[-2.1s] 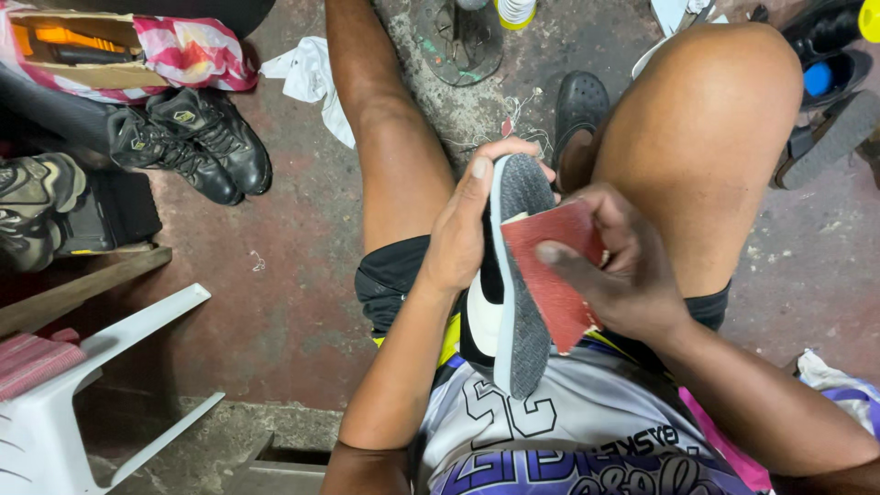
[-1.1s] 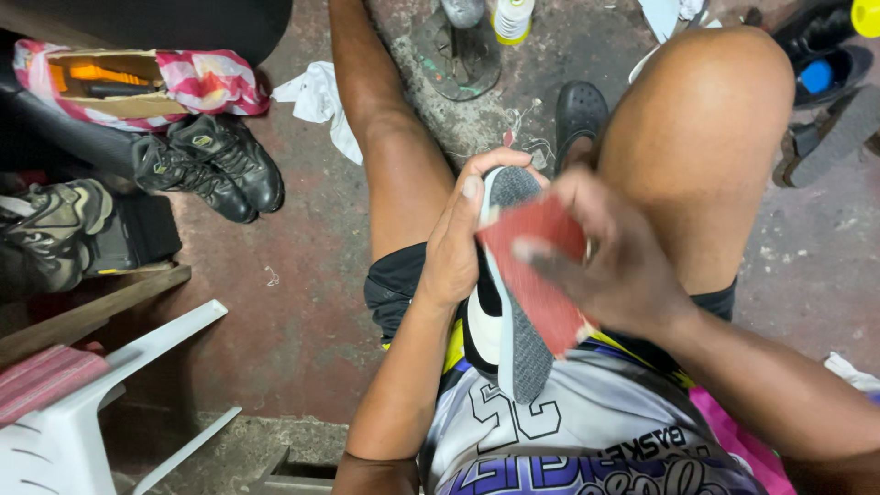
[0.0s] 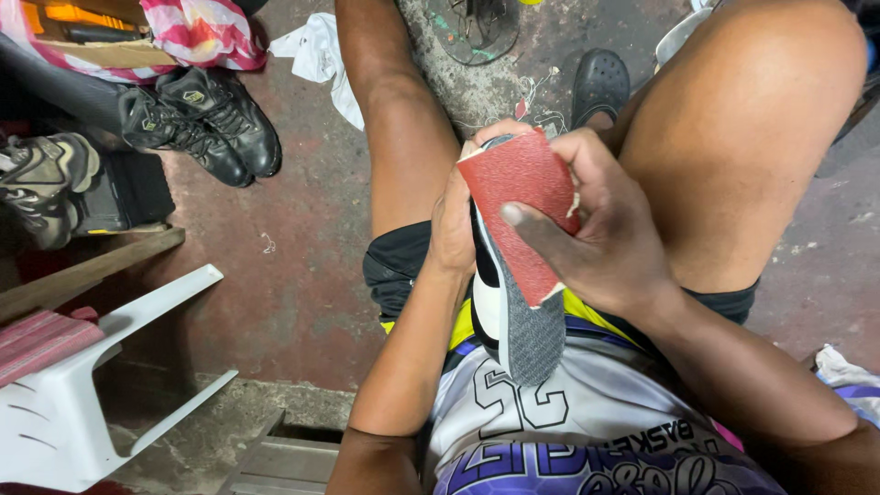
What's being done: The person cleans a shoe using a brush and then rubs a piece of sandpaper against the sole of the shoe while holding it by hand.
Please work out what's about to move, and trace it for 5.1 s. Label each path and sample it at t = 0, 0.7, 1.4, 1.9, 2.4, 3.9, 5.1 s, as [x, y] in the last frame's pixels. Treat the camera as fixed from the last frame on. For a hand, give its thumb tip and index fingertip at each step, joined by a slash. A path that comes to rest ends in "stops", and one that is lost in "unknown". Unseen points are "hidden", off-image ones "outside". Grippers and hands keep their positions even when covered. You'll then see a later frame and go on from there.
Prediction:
black and white shoe with gray sole: [512, 282] [510, 253] [503, 250] [512, 284] [515, 274] [499, 246] [515, 243]
red sandpaper piece: [523, 209] [557, 251] [620, 216] [518, 211] [533, 210] [549, 255] [554, 317]
left hand: [460, 144]/[517, 136] [463, 141]/[524, 126] [437, 139]/[500, 138] [463, 136]/[525, 131] [478, 134]/[541, 127] [438, 130]/[500, 119] [452, 136]/[513, 124]
right hand: [512, 215]/[537, 174] [538, 250]/[561, 202] [608, 232]/[632, 195] [516, 220]/[539, 184] [527, 227]/[557, 183] [549, 256]/[560, 227] [536, 313]/[539, 277]

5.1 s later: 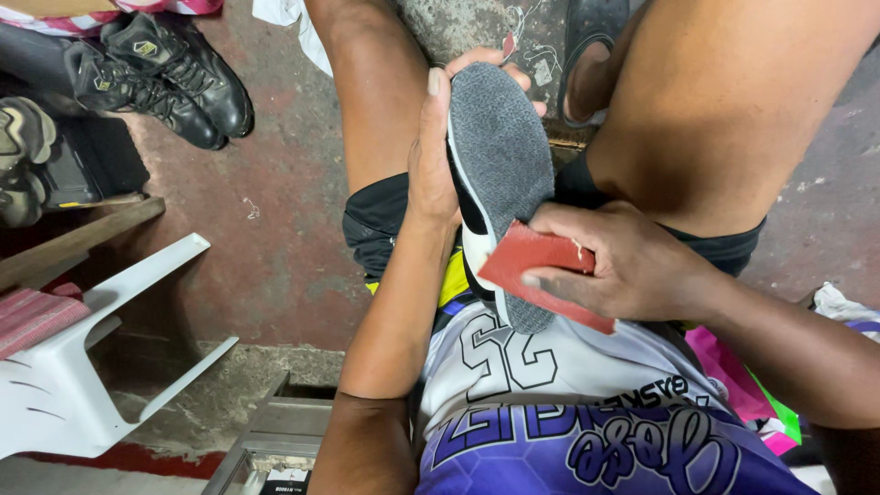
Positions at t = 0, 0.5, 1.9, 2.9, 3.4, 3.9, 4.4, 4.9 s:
black and white shoe with gray sole: [500, 195] [452, 180] [387, 50] [738, 246] [666, 228] [631, 243] [629, 247] [614, 242]
red sandpaper piece: [543, 272] [579, 253] [657, 150] [841, 215] [839, 152] [708, 124] [692, 163] [672, 116]
left hand: [425, 77]/[494, 60] [362, 65]/[423, 45] [148, 98]/outside [570, 286]/[571, 212] [637, 167]/[672, 88] [603, 142]/[639, 99] [590, 130]/[636, 106] [567, 129]/[612, 91]
right hand: [524, 269]/[526, 231] [582, 263]/[567, 228] [705, 114]/[657, 41] [865, 224]/[805, 147] outside/[847, 60] [708, 121]/[739, 60] [669, 151]/[711, 106] [646, 134]/[705, 87]

